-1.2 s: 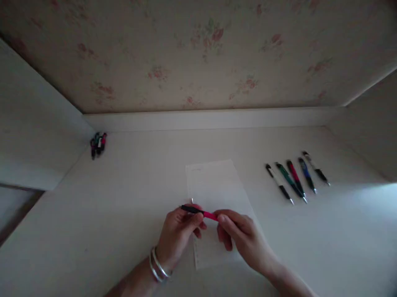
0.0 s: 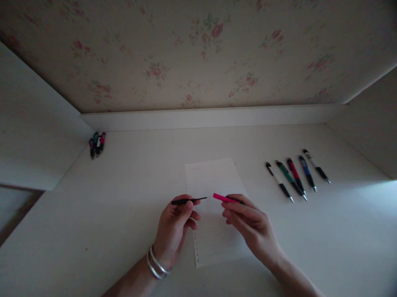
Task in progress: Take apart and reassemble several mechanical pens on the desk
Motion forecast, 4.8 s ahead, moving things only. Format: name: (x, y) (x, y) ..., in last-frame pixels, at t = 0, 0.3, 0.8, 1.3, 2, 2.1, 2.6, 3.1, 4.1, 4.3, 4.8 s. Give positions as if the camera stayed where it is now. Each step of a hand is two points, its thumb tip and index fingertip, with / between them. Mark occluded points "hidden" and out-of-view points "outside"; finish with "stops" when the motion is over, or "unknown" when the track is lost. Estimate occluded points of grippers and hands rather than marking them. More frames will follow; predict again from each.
pink pen barrel with black clip: (227, 200) (227, 203) (218, 204) (232, 195) (231, 195) (230, 194) (231, 190) (239, 205) (230, 191) stops
black pen grip section: (183, 201) (178, 200) (192, 209) (179, 200) (189, 201) (185, 198) (183, 196) (173, 190) (176, 191) (175, 190) (181, 194)
thin ink refill: (200, 198) (195, 197) (209, 213) (212, 197) (214, 195) (214, 195) (215, 195) (213, 194) (215, 194) (215, 193) (215, 197)
left hand: (195, 202)/(190, 198) (188, 201)/(184, 198) (204, 211)/(203, 208) (191, 200)/(189, 197) (199, 206)/(198, 205) (196, 202)/(196, 201) (194, 200)/(191, 203) (181, 190)/(183, 192) (177, 193)/(185, 191) (181, 192)/(185, 191) (185, 198)/(187, 189)
right hand: (226, 212)/(219, 209) (226, 210)/(223, 220) (216, 217)/(208, 214) (230, 204)/(223, 203) (228, 202)/(223, 199) (228, 203)/(223, 199) (232, 203)/(223, 194) (228, 203)/(226, 204) (229, 201)/(225, 194) (229, 201)/(225, 195) (229, 201)/(226, 200)

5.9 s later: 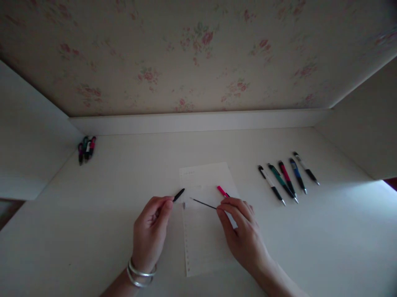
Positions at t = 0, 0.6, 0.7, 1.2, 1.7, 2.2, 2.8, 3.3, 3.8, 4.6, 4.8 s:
pink pen barrel with black clip: (224, 193) (224, 193) (224, 193) (224, 193) (224, 193) (224, 193) (224, 193) (224, 193) (224, 193) (236, 191) (234, 194)
left hand: (172, 203)/(175, 202) (193, 226)/(194, 230) (196, 232)/(187, 251) (225, 286)/(204, 291) (222, 274)/(203, 283) (222, 274)/(204, 285) (223, 273)/(205, 284) (217, 256)/(206, 272) (217, 256)/(205, 273) (214, 251)/(208, 262) (208, 223)/(210, 225)
right hand: (222, 210)/(217, 209) (215, 207)/(211, 208) (219, 206)/(216, 210) (246, 184)/(248, 203) (236, 190)/(238, 205) (234, 192)/(235, 205) (234, 192)/(234, 205) (234, 192)/(235, 205) (234, 191)/(235, 204) (237, 190)/(233, 188) (234, 193)/(230, 190)

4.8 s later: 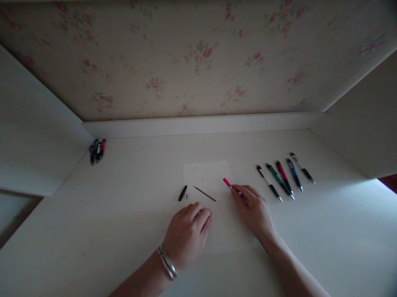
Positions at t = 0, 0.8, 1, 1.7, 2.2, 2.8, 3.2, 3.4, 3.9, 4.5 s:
thin ink refill: (205, 193) (218, 207) (202, 229) (196, 224) (200, 231) stops
small white plastic pen insert: (203, 181) (203, 181) (203, 181) (206, 191) (208, 200) (209, 206) (207, 210) (207, 212) (208, 207) (209, 207)
left hand: (210, 218)/(212, 219) (214, 206)/(215, 211) (207, 221)/(210, 216) (200, 214)/(204, 214) (205, 219)/(208, 221) (207, 224)/(209, 229) (207, 222)/(210, 227) (207, 224)/(211, 226) (205, 224)/(209, 224) (204, 225)/(207, 224)
right hand: (234, 190)/(230, 188) (235, 189)/(233, 187) (225, 190)/(221, 187) (207, 180)/(202, 182) (215, 197)/(212, 197) (212, 201)/(207, 201) (209, 206)/(204, 207) (209, 208)/(206, 212) (227, 191)/(225, 194) (235, 189)/(233, 184)

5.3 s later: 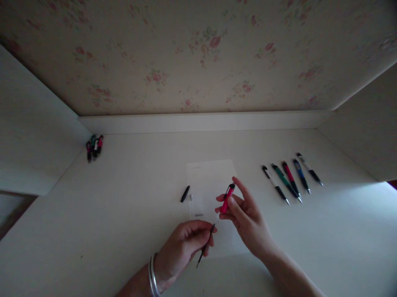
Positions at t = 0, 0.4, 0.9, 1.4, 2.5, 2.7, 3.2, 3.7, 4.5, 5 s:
pink pen barrel with black clip: (227, 199) (226, 200) (218, 208) (215, 212) stops
thin ink refill: (206, 244) (206, 245) (205, 245) (202, 244) (203, 249) (206, 253) (208, 242) (210, 231) (205, 246) (204, 250)
left hand: (212, 233)/(216, 236) (214, 233)/(217, 235) (213, 231)/(215, 236) (209, 225)/(209, 222) (210, 225)/(207, 228) (212, 231)/(207, 232) (211, 233)/(206, 235) (214, 232)/(213, 224) (214, 233)/(217, 247) (212, 231)/(209, 231)
right hand: (230, 197)/(232, 178) (229, 198)/(231, 180) (221, 207)/(220, 187) (217, 212)/(212, 194) (215, 215)/(210, 211) (213, 214)/(208, 211) (215, 216)/(210, 214) (215, 214)/(211, 209) (218, 213)/(213, 208) (213, 217)/(209, 218)

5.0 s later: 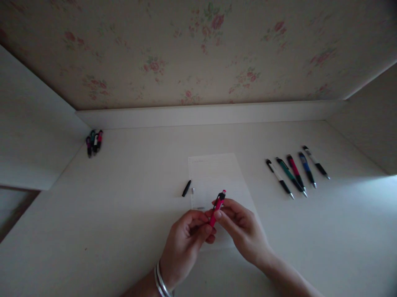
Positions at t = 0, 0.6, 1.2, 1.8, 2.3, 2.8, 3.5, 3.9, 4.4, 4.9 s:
pink pen barrel with black clip: (217, 208) (215, 208) (217, 207) (214, 210) (212, 211) (211, 209) (218, 200) (222, 197) (224, 196) (240, 182)
thin ink refill: (205, 244) (204, 248) (202, 246) (204, 249) (204, 250) (207, 252) (209, 231) (213, 221) (214, 224) (222, 201)
left hand: (214, 225)/(211, 225) (217, 229)/(203, 226) (216, 227)/(210, 223) (217, 231)/(204, 230) (216, 233)/(204, 235) (215, 232)/(202, 231) (201, 212)/(208, 221) (216, 226)/(215, 237) (214, 223)/(217, 235) (199, 213)/(203, 209)
right hand: (215, 212)/(211, 213) (214, 210)/(210, 209) (218, 209)/(219, 188) (217, 214)/(220, 186) (215, 215)/(212, 196) (213, 236)/(207, 215) (215, 218)/(213, 195) (219, 215)/(216, 197) (216, 216)/(215, 202) (229, 193)/(234, 181)

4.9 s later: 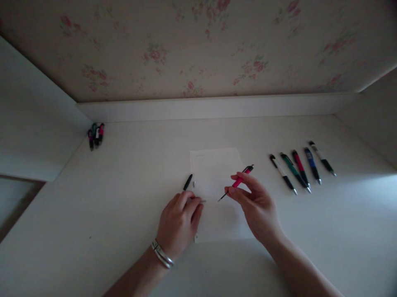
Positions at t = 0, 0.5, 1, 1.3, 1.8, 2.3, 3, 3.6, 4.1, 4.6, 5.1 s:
pink pen barrel with black clip: (243, 177) (241, 179) (239, 181) (236, 183) (225, 190) (224, 189) (237, 179) (247, 176) (246, 178) (245, 179) (242, 181)
black pen grip section: (188, 181) (188, 181) (188, 181) (188, 181) (188, 181) (188, 181) (188, 183) (204, 202) (204, 211) (208, 211) (214, 214)
thin ink refill: (224, 196) (221, 199) (218, 202) (215, 205) (212, 212) (211, 214) (220, 201) (226, 194) (225, 198) (224, 200) (220, 204)
small metal spring: (202, 201) (209, 208) (210, 208) (209, 211) (210, 214) (209, 216) (217, 204) (223, 196) (224, 202) (222, 203) (220, 205)
left hand: (200, 206)/(204, 202) (207, 211)/(208, 215) (208, 210)/(210, 218) (208, 210)/(210, 218) (210, 213)/(212, 221) (207, 212)/(210, 219) (188, 188)/(189, 180) (205, 207)/(207, 194) (207, 212)/(204, 207) (211, 213)/(205, 209) (214, 212)/(216, 219)
right hand: (231, 187)/(236, 175) (229, 190)/(235, 178) (227, 194)/(232, 183) (223, 197)/(227, 185) (214, 207)/(215, 194) (213, 208)/(213, 191) (224, 195)/(229, 178) (233, 189)/(241, 174) (232, 193)/(242, 176) (231, 195)/(240, 178) (226, 198)/(231, 182)

